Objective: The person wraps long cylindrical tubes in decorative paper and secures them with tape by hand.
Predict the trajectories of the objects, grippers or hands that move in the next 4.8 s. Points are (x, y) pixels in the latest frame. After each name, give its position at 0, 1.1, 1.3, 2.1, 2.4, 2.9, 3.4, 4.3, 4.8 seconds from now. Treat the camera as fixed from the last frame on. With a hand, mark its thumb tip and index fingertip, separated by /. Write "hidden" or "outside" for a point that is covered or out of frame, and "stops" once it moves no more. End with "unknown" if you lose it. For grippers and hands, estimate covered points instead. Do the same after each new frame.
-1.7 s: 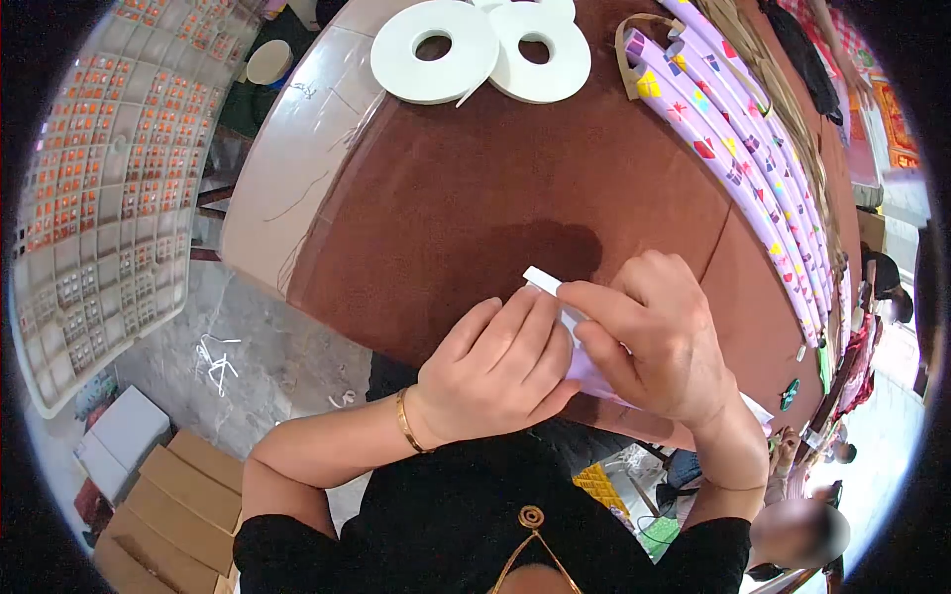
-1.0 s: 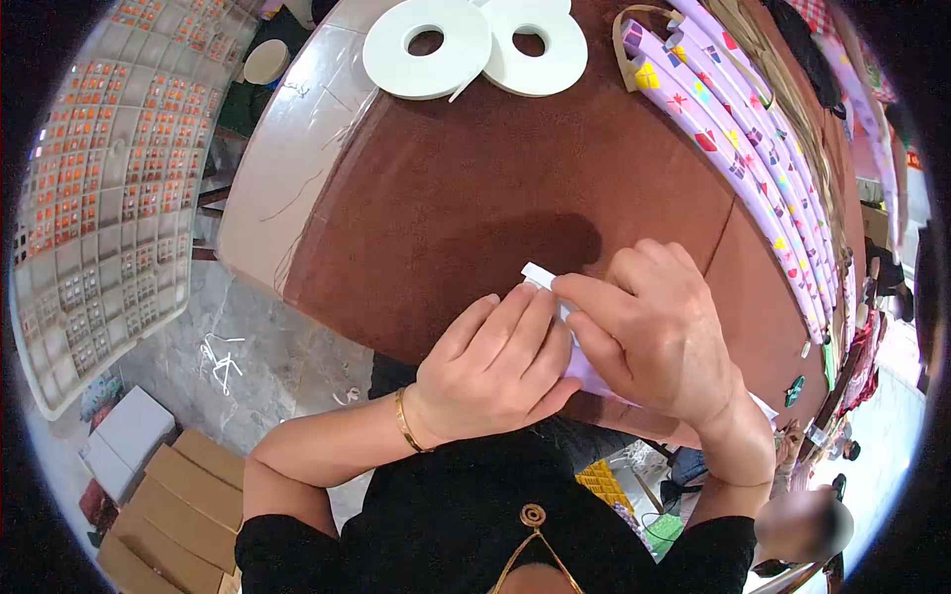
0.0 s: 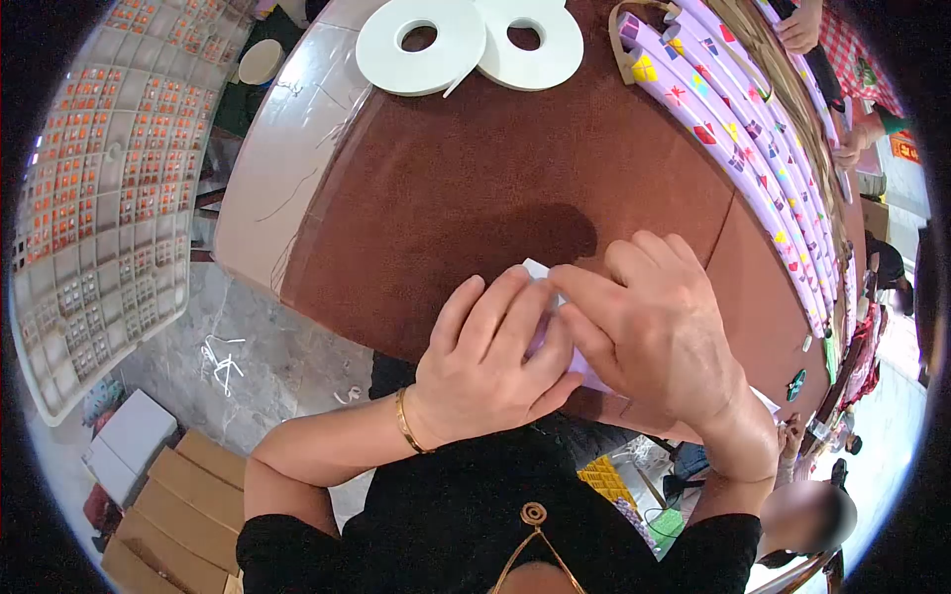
purple gift-paper tube with white flap: (654, 395) (651, 394) (655, 389) (657, 383) (666, 382) (668, 379) (672, 375) (680, 371) (680, 369)
small white tape roll: hidden hidden hidden (629, 315) (648, 327) (648, 321) (645, 315) hidden hidden
left hand: (573, 368)/(552, 320) (565, 370)/(560, 322) (568, 368)/(559, 320) (576, 372)/(554, 321) (574, 371)/(552, 322) (571, 367)/(549, 313) (578, 365)/(547, 314) (579, 360)/(551, 298) (579, 360)/(548, 299)
right hand: (578, 314)/(570, 284) (581, 300)/(565, 267) (564, 276)/(549, 239) (617, 355)/(610, 277) (634, 363)/(637, 275) (624, 324)/(627, 257) (629, 316)/(632, 252) (644, 323)/(651, 256) (638, 323)/(651, 251)

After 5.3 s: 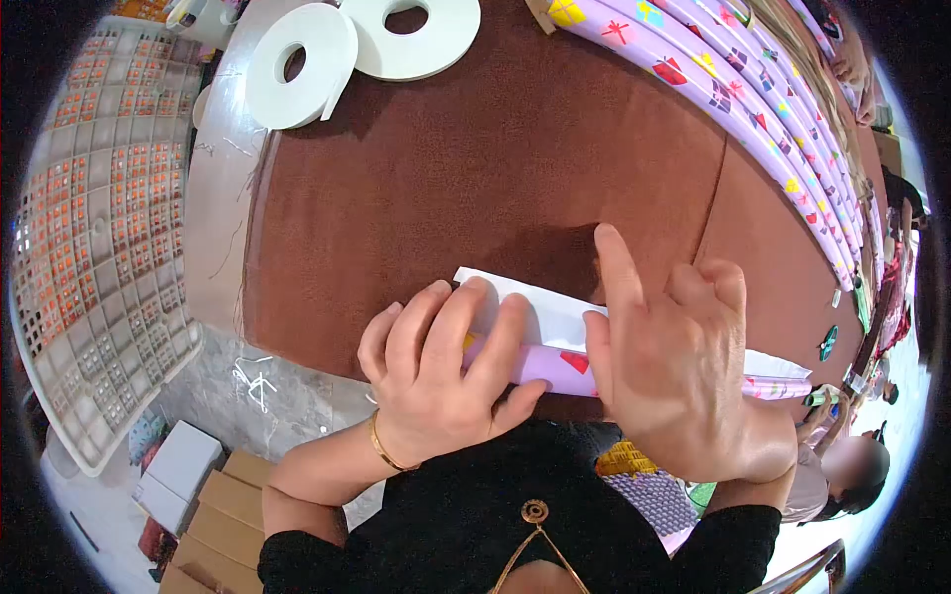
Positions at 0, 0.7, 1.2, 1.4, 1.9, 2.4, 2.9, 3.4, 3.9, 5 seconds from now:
purple gift-paper tube with white flap: (661, 377) (662, 389) (689, 392) (700, 394) (702, 390) (706, 385) (701, 382) (698, 378) (699, 378) (690, 378)
small white tape roll: hidden hidden (699, 353) (762, 365) (748, 382) (738, 366) (747, 375) (739, 367) (732, 358) (720, 349)
left hand: (540, 372)/(503, 308) (533, 377)/(534, 306) (585, 381)/(536, 301) (585, 385)/(544, 302) (587, 386)/(556, 307) (585, 384)/(560, 309) (583, 385)/(585, 328) (596, 393)/(594, 319) (593, 388)/(592, 316) unknown
right hand: (608, 320)/(612, 236) (606, 318)/(614, 239) (661, 338)/(676, 254) (724, 348)/(740, 270) (727, 363)/(756, 295) (720, 344)/(754, 284) (727, 349)/(761, 289) (719, 345)/(750, 287) (718, 334)/(755, 281) (711, 330)/(744, 279)

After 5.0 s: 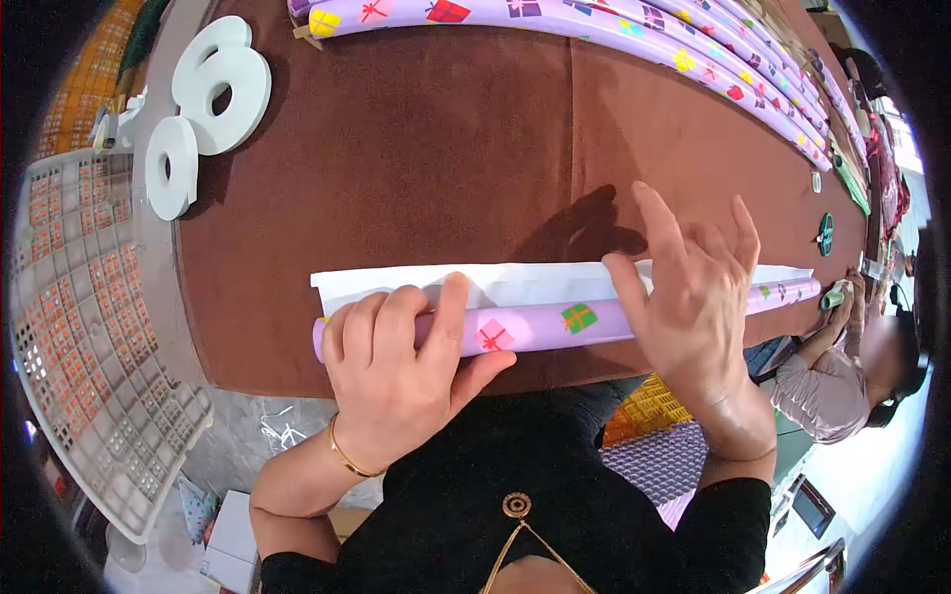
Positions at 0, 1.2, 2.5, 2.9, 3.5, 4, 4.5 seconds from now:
purple gift-paper tube with white flap: (617, 319) (580, 363) (601, 348) (607, 348) (602, 345) (594, 357) (593, 357)
small white tape roll: (646, 276) (633, 334) (730, 298) (725, 293) (716, 293) (700, 313) (737, 318)
right hand: (630, 257)/(644, 185) (596, 326)/(620, 249) (711, 281)/(740, 224) (706, 276)/(735, 222) (700, 278)/(727, 224) (672, 299)/(700, 243) (710, 306)/(726, 255)

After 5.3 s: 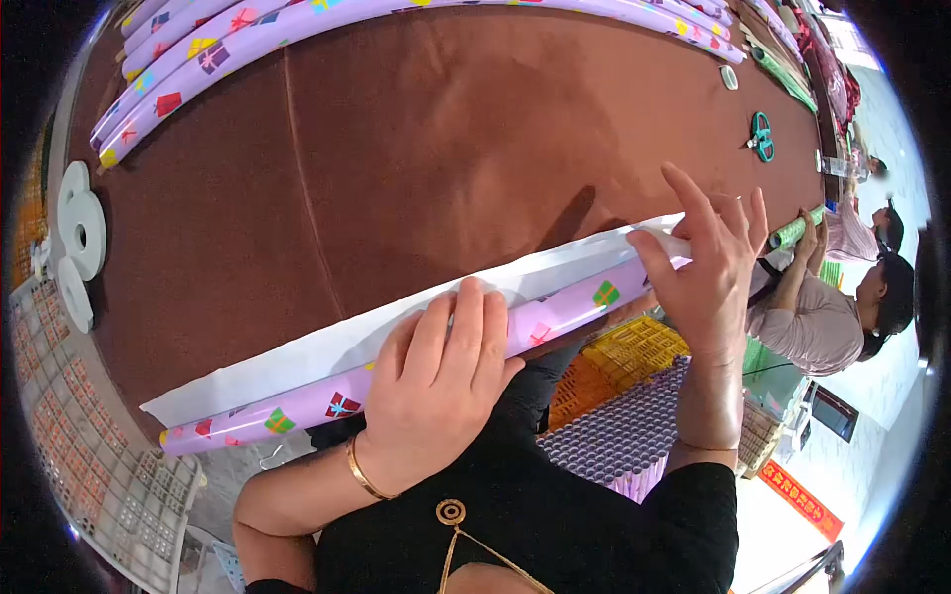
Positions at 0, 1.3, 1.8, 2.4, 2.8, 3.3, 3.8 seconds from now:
purple gift-paper tube with white flap: (431, 364) (377, 373) (374, 372) (374, 384) (385, 376) (426, 363) (426, 368)
small white tape roll: (679, 245) (589, 259) (595, 262) (611, 297) (622, 296) (698, 252) (688, 246)
left hand: (501, 362)/(492, 301) (429, 373)/(423, 307) (502, 367)/(512, 298) (484, 354)/(482, 304) (512, 357)/(524, 297) (522, 360)/(521, 297) (527, 356)/(522, 295)
right hand: (644, 234)/(666, 167) (566, 244)/(587, 177) (571, 240)/(600, 185) (568, 297)/(583, 224) (582, 306)/(579, 227) (672, 249)/(698, 183) (661, 234)/(692, 175)

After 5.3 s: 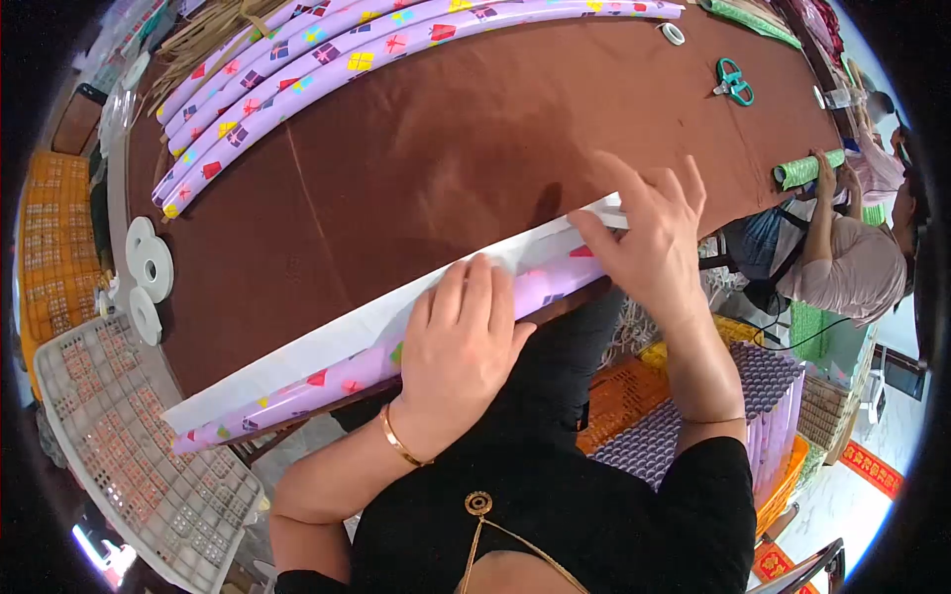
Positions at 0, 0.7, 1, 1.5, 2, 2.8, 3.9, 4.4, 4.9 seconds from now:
purple gift-paper tube with white flap: (389, 356) (470, 281) (506, 257) (489, 266) (461, 319) (505, 341) (540, 331) stops
small white tape roll: (615, 217) (686, 188) (682, 186) (674, 185) (670, 184) (678, 185) (716, 161) (701, 132) (689, 123)
teal-handled scissors: (730, 83) (730, 83) (730, 83) (730, 83) (730, 83) (730, 83) (724, 135) (695, 239) (663, 216)
left hand: (514, 332)/(503, 266) (548, 316)/(531, 250) (551, 310)/(531, 250) (547, 312)/(530, 250) (540, 315)/(533, 250) (537, 293)/(540, 234) (709, 171)/(695, 160) (699, 126)/(694, 130) (685, 115)/(681, 120)
right hand: (586, 215)/(599, 156) (672, 199)/(679, 141) (666, 193)/(677, 133) (655, 187)/(670, 132) (627, 202)/(677, 133) (684, 133)/(700, 109) (743, 150)/(745, 140) (704, 260)/(715, 240) (663, 264)/(694, 229)

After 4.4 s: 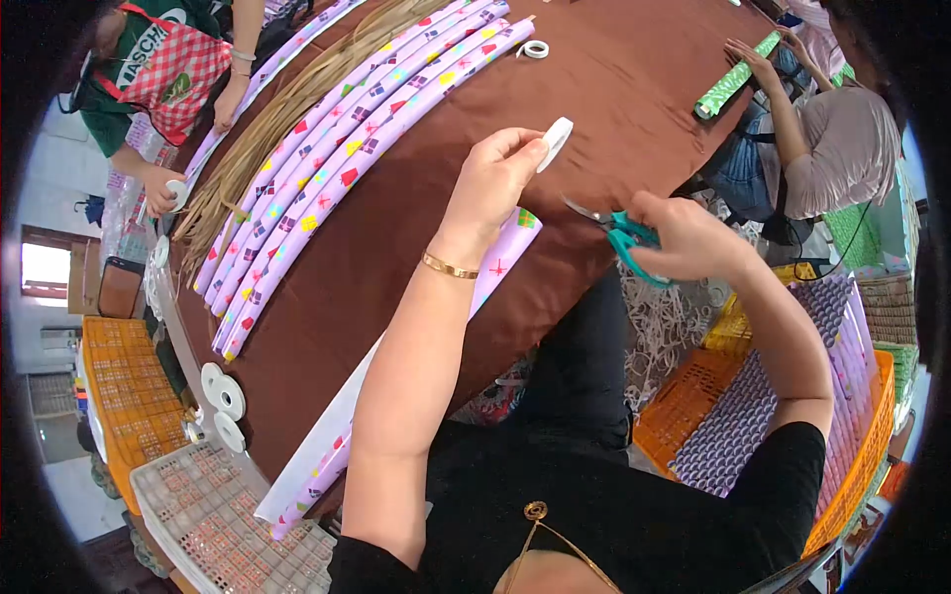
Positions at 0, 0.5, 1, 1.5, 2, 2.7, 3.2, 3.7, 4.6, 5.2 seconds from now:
purple gift-paper tube with white flap: (404, 386) (404, 386) (404, 386) (404, 386) (404, 386) (299, 478) (314, 474) (326, 472) (332, 442) (344, 409)
small white tape roll: (553, 144) (543, 142) (544, 143) (502, 122) (527, 141) (533, 95) stops
teal-handled scissors: (621, 233) (576, 230) (570, 226) (593, 146) (601, 109) stops
left hand: (543, 143)/(552, 144) (533, 140)/(540, 142) (531, 137)/(540, 141) (483, 116)/(497, 118) (489, 117)/(508, 122) (522, 319)/(506, 326) outside outside (404, 422)/(362, 399) (401, 411)/(363, 395)
right hand: (629, 250)/(640, 224) (578, 277)/(611, 226) (570, 263)/(600, 220) (597, 179)/(623, 158) (532, 128)/(525, 110) (492, 285)/(465, 262) (495, 285)/(462, 262) (482, 287)/(454, 269) (518, 283)/(499, 237) (490, 294)/(496, 238)

